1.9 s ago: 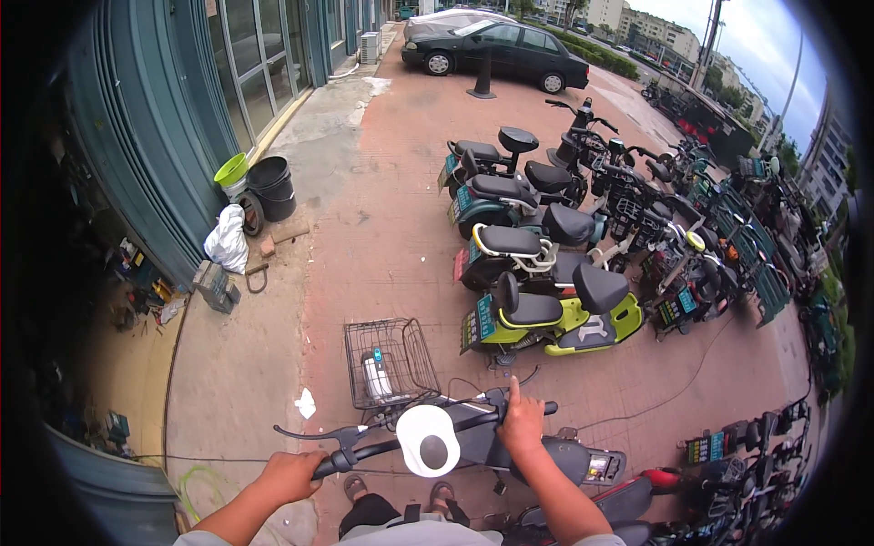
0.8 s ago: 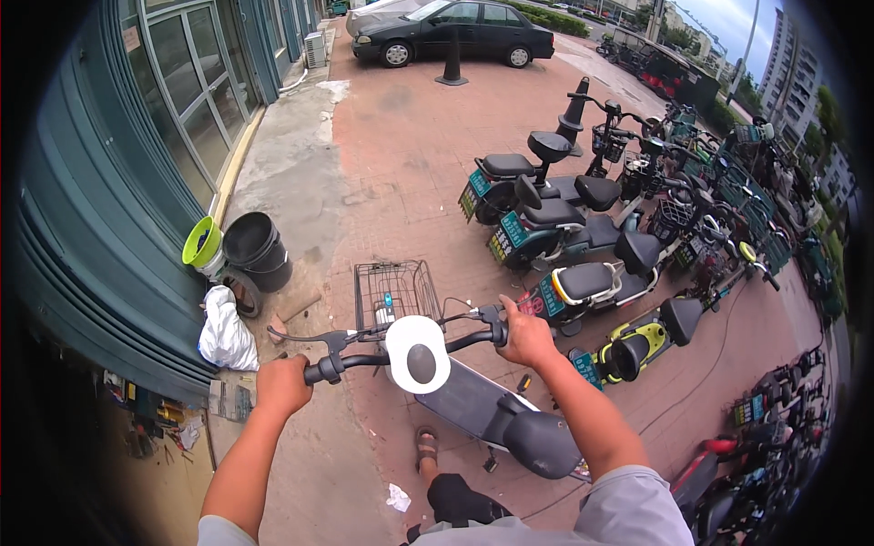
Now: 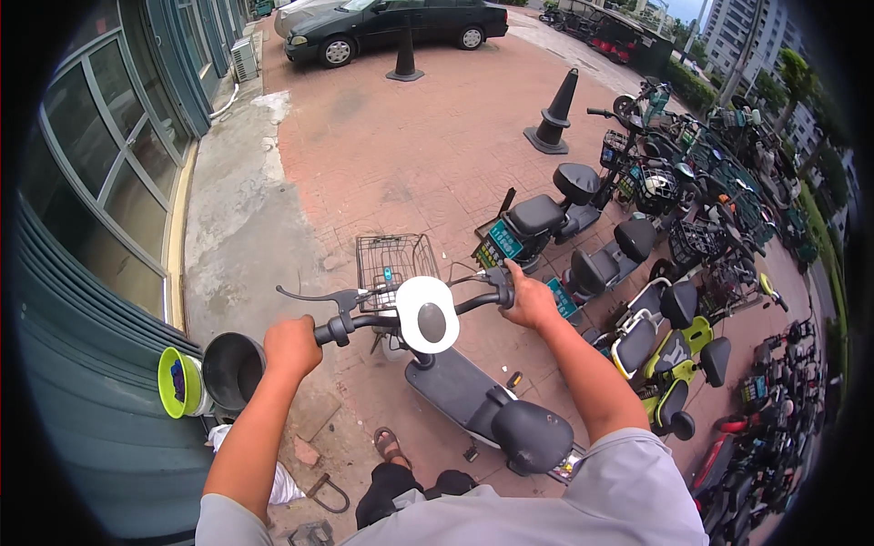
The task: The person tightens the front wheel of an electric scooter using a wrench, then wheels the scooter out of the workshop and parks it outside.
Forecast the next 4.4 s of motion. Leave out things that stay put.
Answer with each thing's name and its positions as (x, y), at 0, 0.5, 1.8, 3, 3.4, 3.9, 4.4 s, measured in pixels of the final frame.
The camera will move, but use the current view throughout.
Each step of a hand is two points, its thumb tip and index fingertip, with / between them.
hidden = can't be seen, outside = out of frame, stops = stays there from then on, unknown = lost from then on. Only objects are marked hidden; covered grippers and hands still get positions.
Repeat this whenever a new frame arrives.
white electric scooter with wire basket: (440, 378) (395, 226) (409, 73) (483, 40) (505, 39) (533, 41) (553, 42)
left hand: (309, 341)/(309, 335) (309, 181)/(311, 177) (383, 57)/(383, 58) (473, 31)/(474, 33) (500, 29)/(501, 31) (529, 34)/(531, 34) (551, 34)/(551, 34)
right hand: (507, 309)/(514, 261) (464, 205)/(476, 177) (455, 78)/(465, 69) (515, 49)/(525, 45) (536, 48)/(545, 45) (561, 50)/(569, 48) (577, 52)/(585, 50)

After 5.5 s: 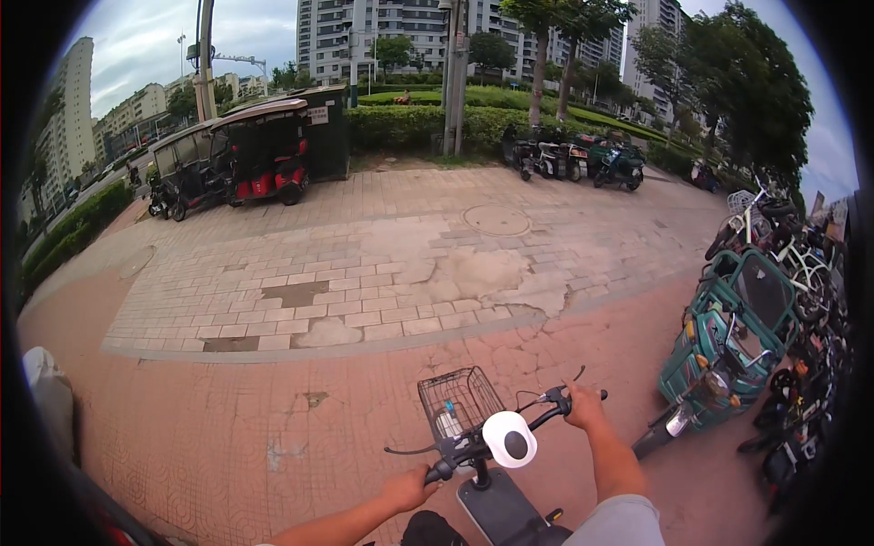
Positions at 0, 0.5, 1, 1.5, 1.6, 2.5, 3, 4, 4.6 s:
white electric scooter with wire basket: (489, 485) (390, 350) (332, 277) (301, 231) (292, 224) (256, 199) (233, 189) (197, 189) (182, 189)
left hand: (441, 485)/(428, 474) (360, 334)/(354, 333) (313, 275)/(311, 274) (288, 224)/(287, 224) (279, 217)/(278, 217) (246, 198)/(245, 197) (223, 184)/(224, 184) (189, 189)/(188, 189) (175, 188)/(174, 189)
right hand: (569, 409)/(567, 381) (459, 293)/(455, 268) (382, 231)/(377, 216) (343, 198)/(341, 187) (331, 191)/(328, 181) (281, 172)/(279, 165) (252, 167)/(248, 162) (208, 168)/(205, 164) (192, 170)/(188, 167)

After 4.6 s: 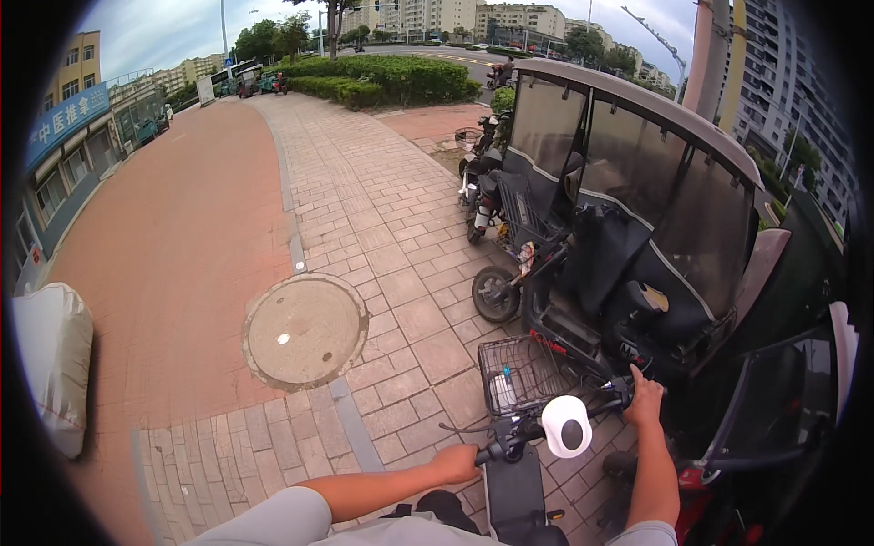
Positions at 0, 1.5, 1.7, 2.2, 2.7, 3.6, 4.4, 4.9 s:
white electric scooter with wire basket: (516, 467) (459, 348) (460, 353) (477, 350) (509, 347) (523, 339) stops
left hand: (479, 471)/(473, 460) (407, 282)/(406, 280) (399, 290)/(398, 288) (394, 290)/(394, 288) (495, 262)/(491, 258) (459, 352)/(449, 361) (323, 353)/(320, 359) (320, 307)/(321, 313)
right hand: (632, 404)/(637, 365) (525, 411)/(509, 419) (528, 428)/(509, 427) (562, 403)/(546, 414) (588, 376)/(584, 383) (561, 439)/(556, 446) (468, 352)/(471, 362) (435, 274)/(440, 280)

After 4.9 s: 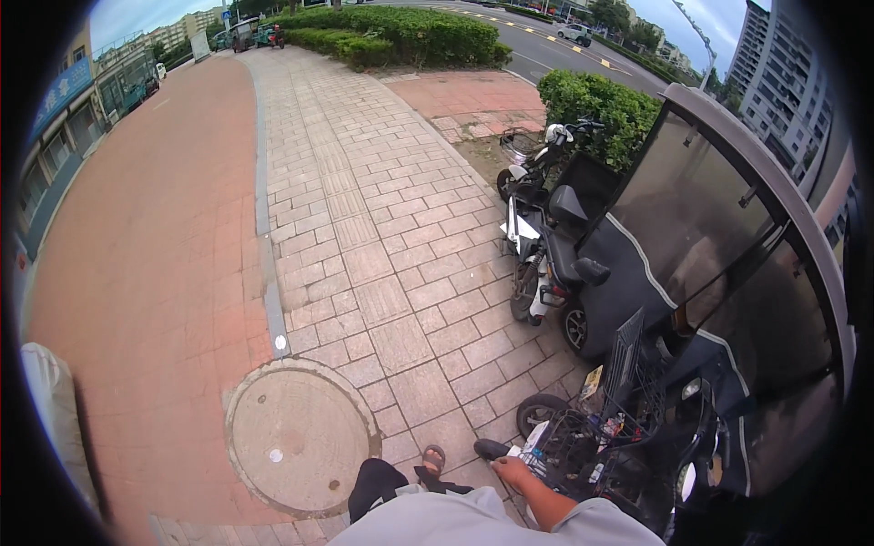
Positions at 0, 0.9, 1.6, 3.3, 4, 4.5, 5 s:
left hand: (336, 533)/(337, 533) (279, 316)/(280, 319) (287, 246)/(288, 250) (489, 534)/(490, 530) outside unknown
right hand: (492, 466)/(496, 465) (491, 235)/(476, 250) (380, 22)/(379, 56) outside unknown

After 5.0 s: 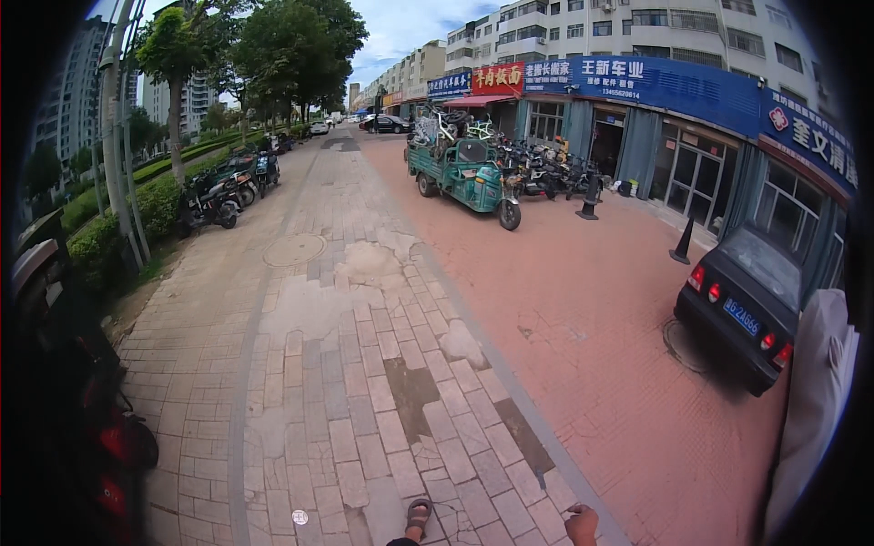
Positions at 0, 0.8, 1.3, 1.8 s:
left hand: outside (429, 379)/(424, 384) (474, 276)/(471, 278) (510, 256)/(507, 258)
right hand: (570, 520)/(569, 511) (574, 286)/(565, 290) (572, 174)/(570, 181) (586, 160)/(584, 164)

